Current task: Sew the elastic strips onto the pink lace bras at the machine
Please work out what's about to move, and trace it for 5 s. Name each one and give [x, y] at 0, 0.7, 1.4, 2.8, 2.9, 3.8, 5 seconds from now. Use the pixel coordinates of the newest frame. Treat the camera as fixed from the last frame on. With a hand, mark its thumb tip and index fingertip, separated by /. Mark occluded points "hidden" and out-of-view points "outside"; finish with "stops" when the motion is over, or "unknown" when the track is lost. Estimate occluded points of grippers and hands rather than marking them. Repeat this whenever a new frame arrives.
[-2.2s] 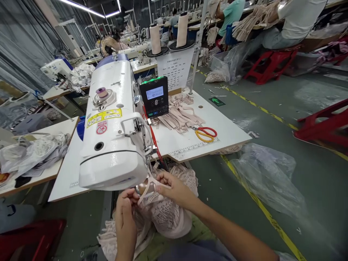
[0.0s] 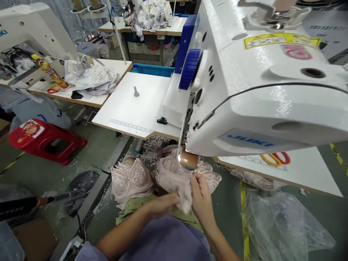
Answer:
pink lace bra: [182, 178] [188, 176] [184, 177] [196, 177] stops
pink elastic strip: [179, 183] [172, 189] [249, 197] [183, 185] [183, 185] [186, 183] [193, 183]
right hand: [193, 177]/[190, 181] [175, 194]/[173, 188] [300, 192]/[310, 198] [185, 190]/[183, 191] [185, 189]/[184, 192] [191, 190]/[192, 188] [186, 183]/[188, 189]

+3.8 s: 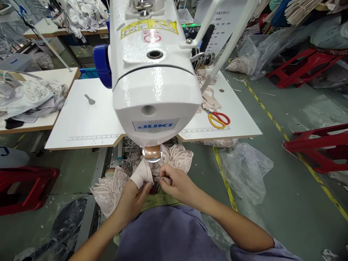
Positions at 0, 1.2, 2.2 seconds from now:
pink lace bra: [165, 165] [164, 166] [154, 164]
pink elastic strip: [156, 178] [162, 175] hidden
left hand: [153, 180]/[158, 173] [157, 173]/[155, 177] [147, 177]/[152, 160]
right hand: [162, 181]/[162, 180] [156, 178]/[159, 182] [160, 152]/[168, 153]

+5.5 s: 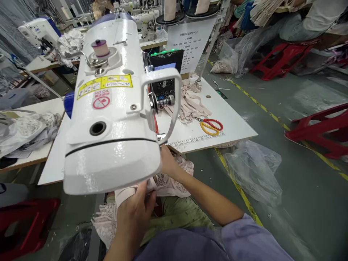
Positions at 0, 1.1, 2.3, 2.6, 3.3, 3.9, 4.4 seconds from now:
pink lace bra: [158, 185] [169, 195] [166, 189] [167, 186] [165, 191] [159, 195] [158, 194]
red and yellow scissors: [209, 126] [209, 126] [209, 126] [209, 126] [204, 135] [173, 215] [170, 215]

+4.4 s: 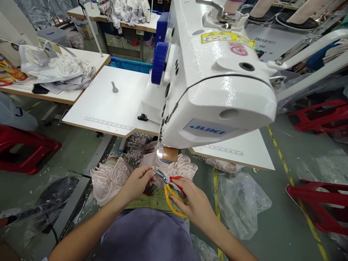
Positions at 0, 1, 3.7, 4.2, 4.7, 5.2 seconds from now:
pink lace bra: [171, 168] [168, 168] [168, 165] [168, 165] [168, 162] [173, 161]
red and yellow scissors: [172, 190] [168, 189] hidden hidden [221, 127] [221, 127]
left hand: [155, 171]/[155, 181] [150, 168]/[148, 177] [162, 171]/[166, 152] [162, 172]/[166, 152] [159, 171]/[164, 151] [164, 171]/[169, 151]

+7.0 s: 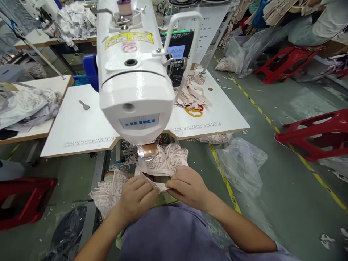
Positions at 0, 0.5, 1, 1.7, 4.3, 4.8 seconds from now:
pink lace bra: [108, 194] [108, 194] [108, 194] [108, 194] [112, 221] [185, 192]
left hand: [156, 189]/[158, 193] [154, 192]/[157, 203] [155, 194]/[158, 203] [155, 196]/[155, 206] [126, 213]/[127, 229] [165, 170]/[163, 175]
right hand: [168, 186]/[167, 190] [167, 192]/[162, 197] [164, 191]/[162, 194] [164, 194]/[160, 194] [142, 233]/[135, 215] [184, 177]/[189, 177]

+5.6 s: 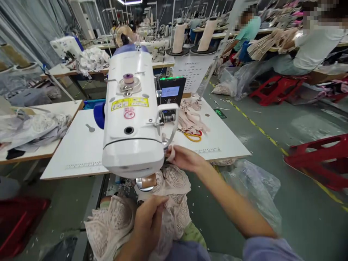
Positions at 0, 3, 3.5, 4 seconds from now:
pink lace bra: [171, 221] [156, 216] [157, 217] [155, 207]
left hand: [161, 208]/[168, 203] [148, 185]/[155, 188] [148, 184]/[154, 186] [141, 190]/[146, 185]

